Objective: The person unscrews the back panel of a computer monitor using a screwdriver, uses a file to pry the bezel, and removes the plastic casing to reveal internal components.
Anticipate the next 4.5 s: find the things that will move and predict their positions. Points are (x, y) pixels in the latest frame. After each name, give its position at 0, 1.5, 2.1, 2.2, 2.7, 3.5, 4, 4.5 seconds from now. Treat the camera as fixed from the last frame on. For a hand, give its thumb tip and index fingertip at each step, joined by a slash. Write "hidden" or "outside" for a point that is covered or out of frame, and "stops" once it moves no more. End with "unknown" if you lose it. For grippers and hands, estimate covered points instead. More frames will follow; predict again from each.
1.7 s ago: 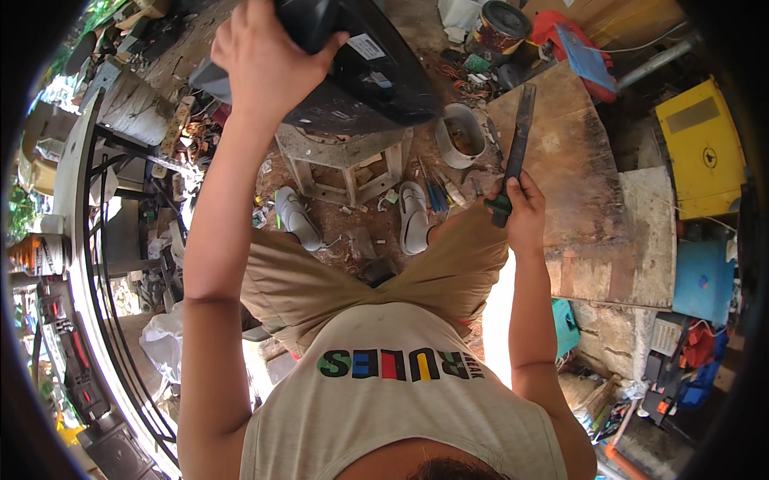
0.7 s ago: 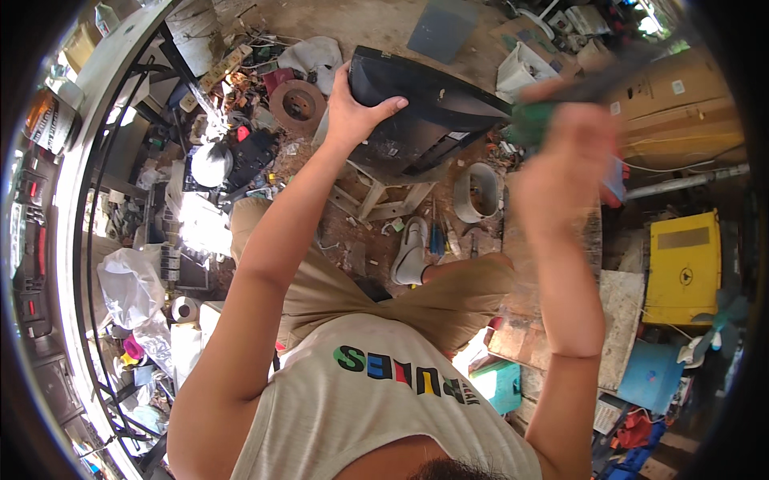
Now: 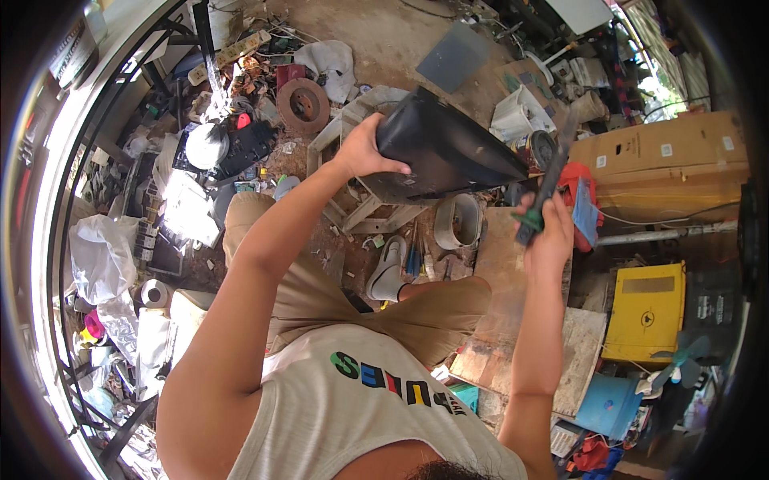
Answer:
black plastic monitor back casing: (440, 149) (421, 173) (447, 186) (442, 183) (420, 183) (424, 185) (382, 184) (365, 191)
black rectangular monitor bezel: hidden (402, 141) (413, 159) (408, 158) (411, 136) (499, 192) (535, 190) (335, 132)
LCD panel with grey metal back: hidden hidden hidden hidden (412, 168) (416, 161) (395, 164) (387, 164)
long flat metal file with dark handle: (550, 174) (557, 217) (452, 280) hidden hidden hidden hidden hidden
left hand: (409, 171)/(392, 124) (426, 199)/(450, 155) (421, 198)/(458, 160) (420, 200)/(457, 160) (408, 208)/(435, 174) (390, 186)/(423, 163) (386, 200)/(405, 195) (390, 213)/(402, 205)
right hand: (551, 199)/(541, 185) (541, 238)/(538, 229) (446, 289)/(453, 290) (476, 251)/(481, 244) (472, 176)/(469, 178) (536, 245)/(530, 244) (553, 261)/(549, 255) (408, 146)/(394, 145)

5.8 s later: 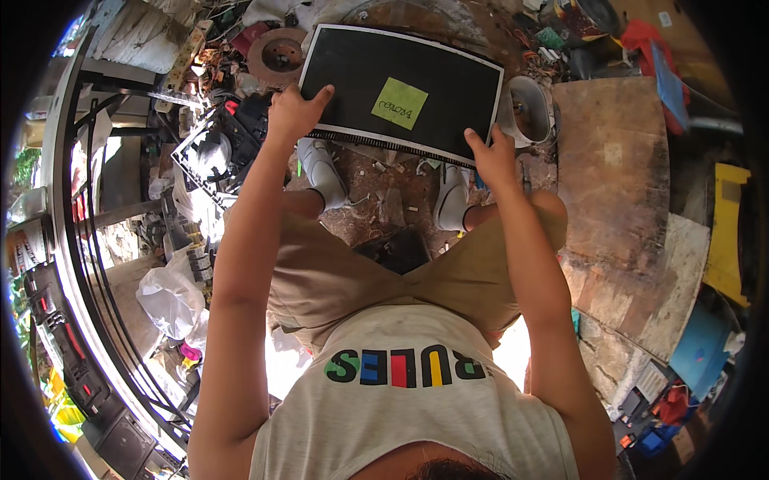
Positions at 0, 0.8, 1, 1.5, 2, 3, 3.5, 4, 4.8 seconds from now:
black plastic monitor back casing: (394, 145) (331, 126) (331, 126) (360, 113) (350, 112) (353, 113) (351, 117) (289, 91) (356, 113)
LCD panel with grey metal back: (401, 91) (385, 79) (386, 70) (378, 37) (447, 25) (464, 70) (466, 75) (471, 75) (473, 87)
small metal mounting bracket: hidden hidden hidden hidden hidden (384, 93) (387, 91) (338, 56) (358, 84)
left hand: (330, 90)/(298, 92) (300, 42)/(299, 49) (286, 31)/(295, 37) (366, 101)/(352, 107) (326, 117)/(329, 113) (290, 110)/(307, 107) (311, 131)/(314, 126) (244, 123)/(255, 111) (287, 129)/(304, 122)
right hand: (468, 132)/(486, 126) (450, 147)/(479, 98) (448, 117)/(440, 86) (457, 45)/(457, 29) (513, 6)/(511, 4) (492, 82)/(519, 56) (469, 91)/(502, 46) (476, 93)/(510, 49) (581, 205)/(577, 201)

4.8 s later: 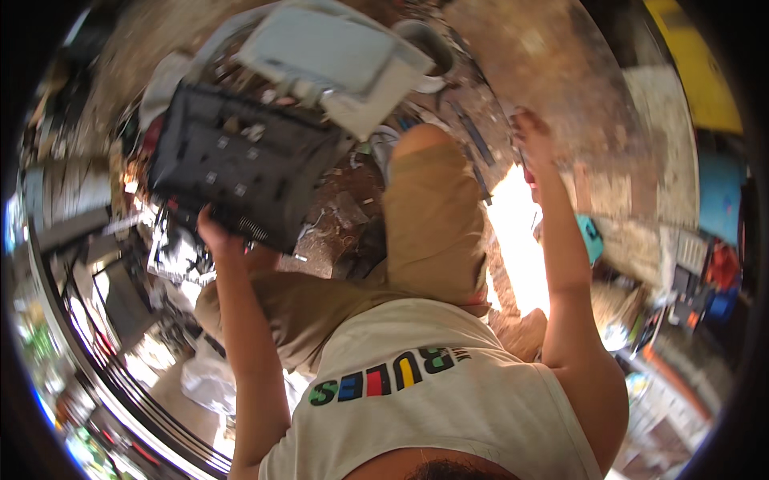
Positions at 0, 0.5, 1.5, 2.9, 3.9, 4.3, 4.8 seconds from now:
black plastic monitor back casing: (244, 162) (230, 171) (224, 175) (247, 160) stops
orange-handled screwdriver: hidden (430, 177) (429, 163) (476, 181) (284, 108) (286, 105) (291, 99)
small metal mounting bracket: (244, 130) (215, 158) (205, 161) (247, 141) (263, 122) stops
left hand: (209, 203)/(219, 189) (188, 205)/(205, 195) (182, 205)/(201, 200) (207, 195)/(211, 192) (236, 189)/(225, 183) stops
right hand: (517, 115)/(513, 113) (447, 187)/(450, 188) (427, 160)/(431, 159) (479, 181)/(474, 168) (275, 110)/(280, 97) (283, 106)/(285, 94) (285, 98)/(302, 100)

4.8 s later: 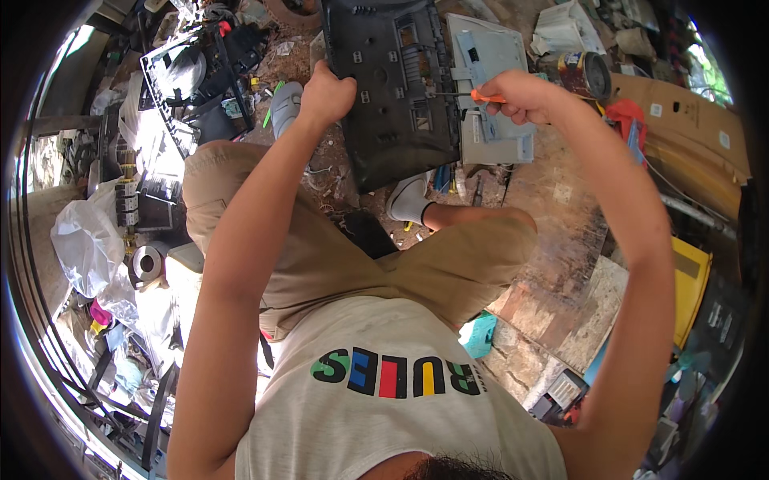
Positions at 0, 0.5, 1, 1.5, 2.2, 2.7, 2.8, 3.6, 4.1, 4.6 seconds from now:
black plastic monitor back casing: (389, 86) (392, 89) (390, 88) (394, 89) (389, 72) (387, 69) (387, 69) (387, 69) (387, 69) (391, 78)
black rectangular monitor bezel: (196, 88) (196, 88) (196, 88) (196, 88) (196, 88) (196, 88) (196, 88) (203, 70) outside outside
orange-handled screwdriver: (472, 94) (474, 100) (474, 95) (473, 90) (485, 100) (478, 96) (477, 95) (478, 97) (474, 100) (457, 74)
left hand: (346, 80)/(326, 67) (350, 80)/(331, 64) (348, 81)/(331, 65) (347, 82)/(328, 64) (355, 81)/(333, 65) (207, 26)/(191, 15) (151, 77)/(134, 80) (161, 124)/(159, 128) outside (364, 77)/(320, 43)
right hand: (481, 93)/(481, 105) (482, 103)/(474, 87) (483, 96)/(477, 90) (475, 80)/(473, 72) (489, 91)/(491, 104) (483, 92)/(494, 102) (482, 89)/(494, 99) (484, 94)/(494, 103) (480, 96)/(491, 105) (464, 87)/(468, 79)

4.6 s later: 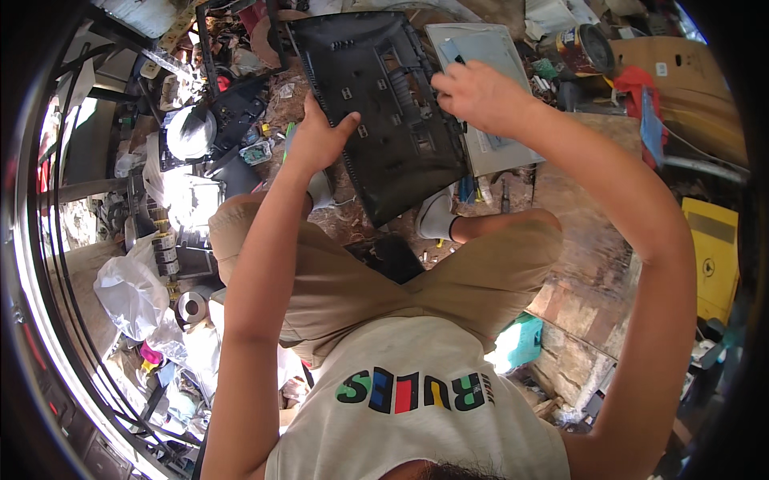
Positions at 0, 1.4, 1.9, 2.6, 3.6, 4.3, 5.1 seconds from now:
black plastic monitor back casing: (379, 110) (382, 113) (380, 112) (381, 111) (388, 114) (391, 95) (386, 82)
orange-handled screwdriver: (442, 90) (470, 106) (471, 112) (433, 104) (544, 204) (440, 94) (513, 94)
small metal mounting bracket: hidden hidden hidden hidden (413, 97) (446, 79) (447, 56)
left hand: (355, 114)/(308, 88) (365, 107)/(306, 80) (364, 108)/(305, 81) (352, 104)/(306, 93) (336, 116)/(345, 112) (327, 115)/(334, 91) (323, 100)/(333, 80)
right hand: (452, 102)/(455, 92) (481, 104)/(476, 87) (486, 112)/(480, 97) (426, 107)/(441, 118) (535, 195)/(530, 205) (452, 110)/(443, 96) (493, 86)/(493, 65)

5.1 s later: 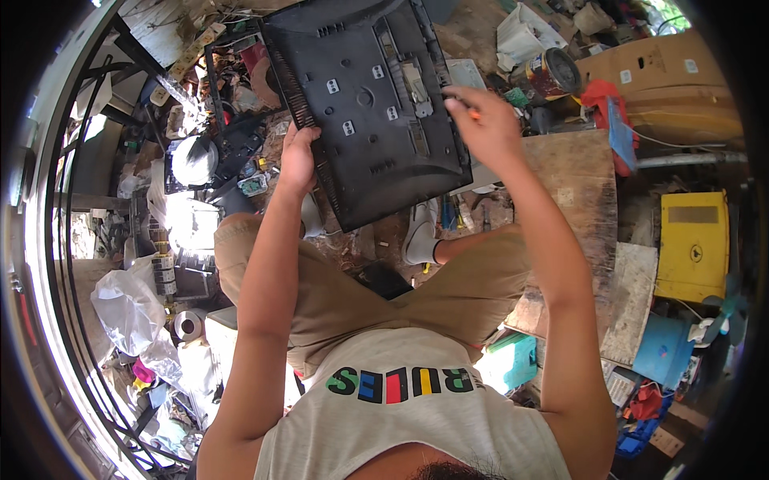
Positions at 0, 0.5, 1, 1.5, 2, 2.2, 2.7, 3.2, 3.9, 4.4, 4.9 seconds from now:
black plastic monitor back casing: (367, 110) (380, 113) (380, 107) (386, 104) (389, 60) (377, 54) (240, 34) (216, 50) (244, 61) (242, 67) (242, 67)
orange-handled screwdriver: (469, 110) (469, 107) (499, 120) (494, 135) (498, 119) (491, 116) (506, 162) (428, 221) hidden hidden hidden
small metal mounting bracket: (416, 88) (430, 97) (424, 88) hidden hidden hidden hidden hidden hidden (387, 159) (385, 225)
left hand: (316, 127)/(324, 112) (322, 134)/(332, 119) (319, 129)/(336, 124) (267, 124)/(273, 79) outside outside (137, 29)/(131, 16) (173, 69)/(162, 59) (227, 108)/(222, 92) (270, 194)/(270, 183) (209, 228)/(208, 230)
right hand: (451, 106)/(451, 90) (443, 135)/(467, 110) (473, 128)/(469, 109) (485, 106)/(477, 121) (500, 75)/(464, 100) (493, 74)/(461, 96) (504, 137)/(483, 143) (415, 211)/(411, 213) (388, 162)/(402, 159) (382, 157)/(391, 160) (378, 231)/(389, 220)

